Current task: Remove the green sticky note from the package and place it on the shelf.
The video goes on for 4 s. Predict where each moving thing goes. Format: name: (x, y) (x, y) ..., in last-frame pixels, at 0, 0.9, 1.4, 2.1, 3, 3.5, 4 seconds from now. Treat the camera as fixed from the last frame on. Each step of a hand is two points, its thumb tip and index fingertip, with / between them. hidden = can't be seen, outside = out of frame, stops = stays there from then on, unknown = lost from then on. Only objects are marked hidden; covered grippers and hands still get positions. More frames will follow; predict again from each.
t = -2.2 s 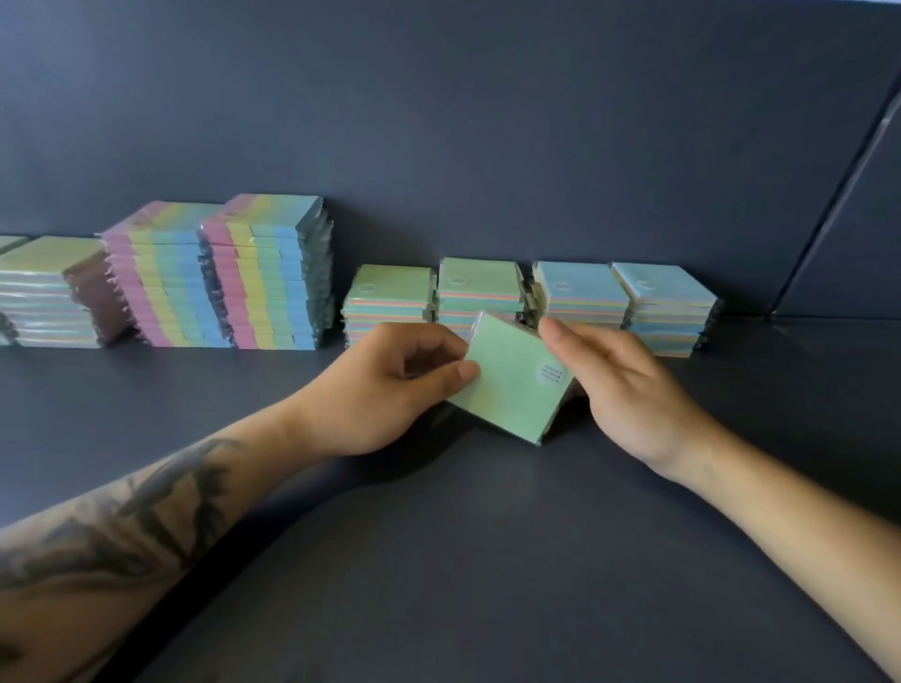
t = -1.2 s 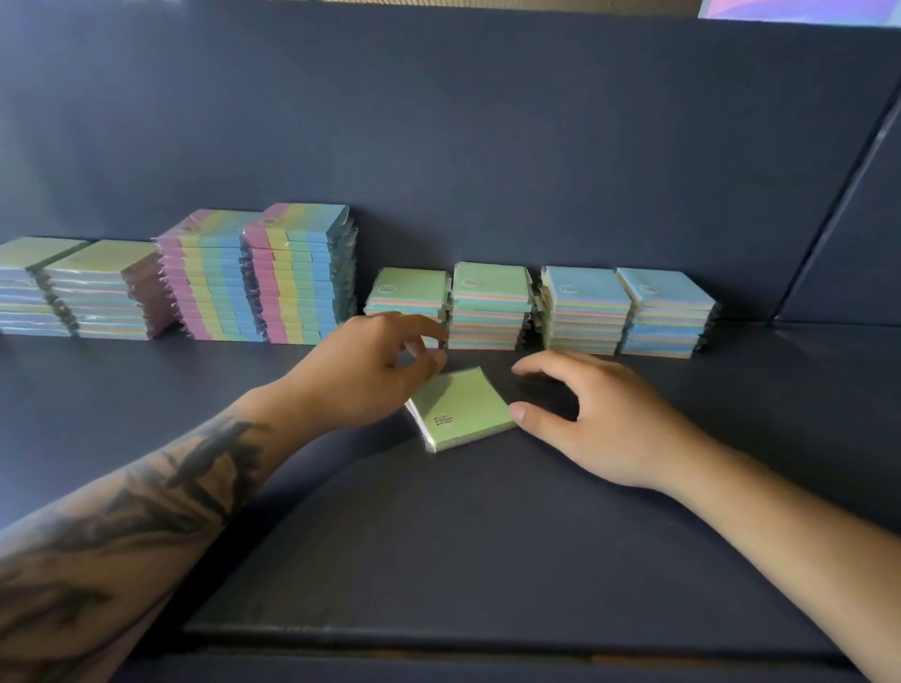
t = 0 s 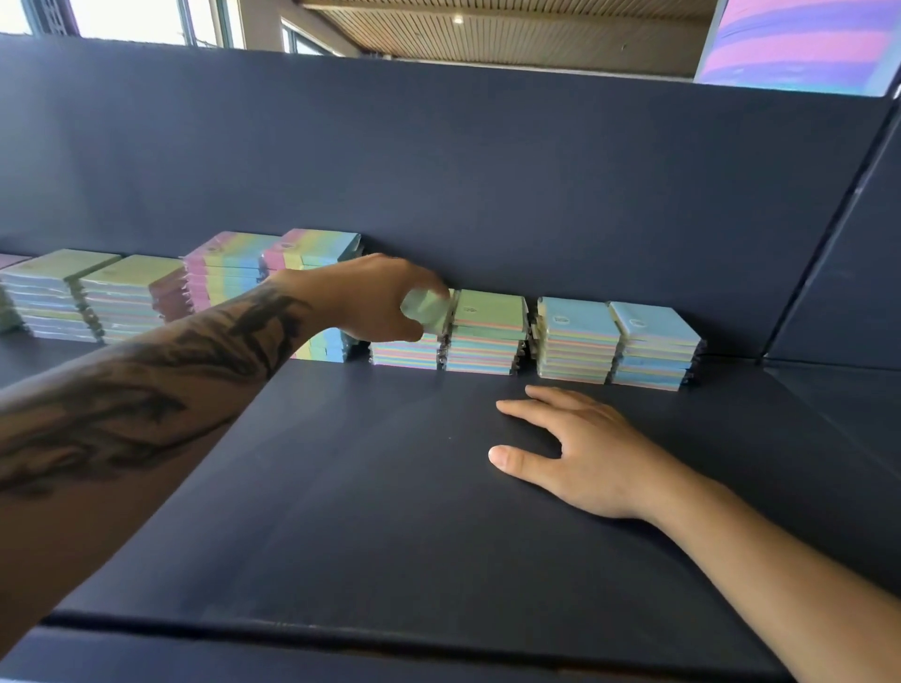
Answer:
left hand: (414, 326)/(445, 293) (427, 335)/(441, 282) (441, 338)/(432, 291) (442, 338)/(424, 285) (439, 345)/(424, 283) (467, 354)/(466, 291) (612, 339)/(604, 301)
right hand: (492, 450)/(496, 397) (505, 413)/(511, 378) (482, 336)/(490, 314) (480, 351)/(486, 316) (489, 352)/(487, 308) (539, 338)/(537, 291) (644, 359)/(647, 316)

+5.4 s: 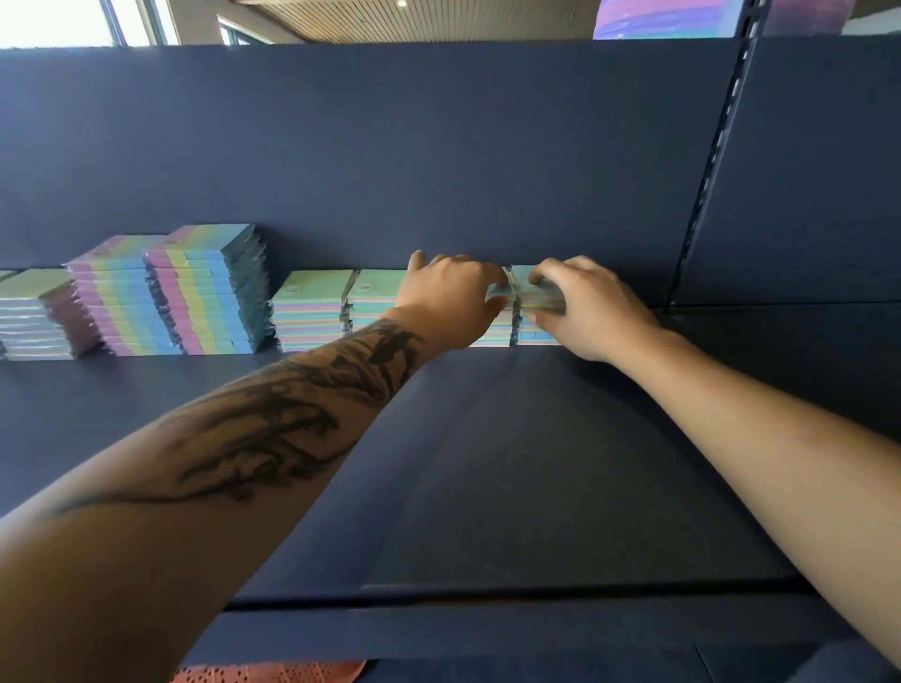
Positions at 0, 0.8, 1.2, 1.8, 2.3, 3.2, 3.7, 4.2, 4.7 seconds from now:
left hand: (500, 291)/(500, 279) (495, 304)/(489, 270) (386, 300)/(386, 263) (140, 287)/(128, 230) (140, 294)/(138, 246) (7, 334)/outside outside outside outside
right hand: (529, 317)/(534, 284) (538, 327)/(546, 275) (434, 300)/(441, 252) (184, 279)/(195, 229) (188, 281)/(195, 234) (53, 310)/(62, 272) outside/(20, 285) (28, 334)/(41, 289) outside

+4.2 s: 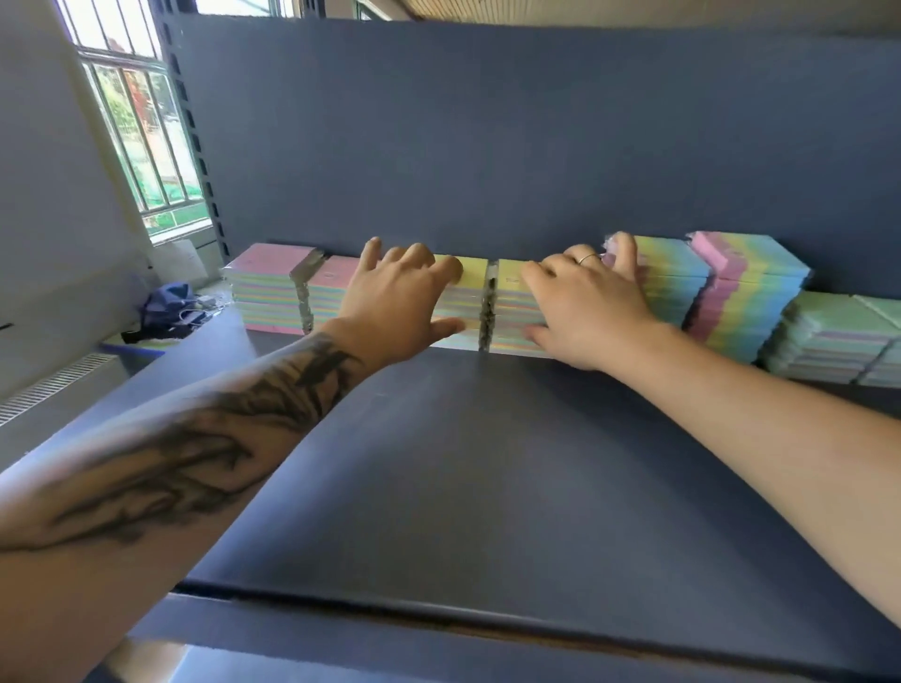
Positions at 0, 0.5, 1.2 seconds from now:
left hand: (464, 322)/(451, 271) (341, 299)/(323, 228) (288, 305)/(285, 261)
right hand: (526, 328)/(537, 283) (370, 301)/(385, 255) (345, 309)/(350, 272)

